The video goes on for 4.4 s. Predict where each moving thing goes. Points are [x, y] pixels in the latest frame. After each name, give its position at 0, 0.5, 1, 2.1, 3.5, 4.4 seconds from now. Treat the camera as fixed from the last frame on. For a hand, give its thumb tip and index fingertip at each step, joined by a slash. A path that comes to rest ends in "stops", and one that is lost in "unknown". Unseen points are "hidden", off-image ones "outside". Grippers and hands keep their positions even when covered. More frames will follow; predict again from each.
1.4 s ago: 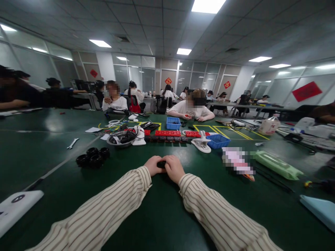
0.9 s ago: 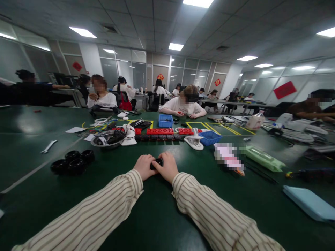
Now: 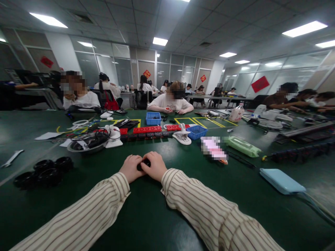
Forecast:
right hand: [142, 164]/[144, 161] [142, 161]/[146, 155] [144, 167]/[140, 165] [142, 162]/[145, 155] [145, 167]/[141, 162] [144, 167]/[140, 161]

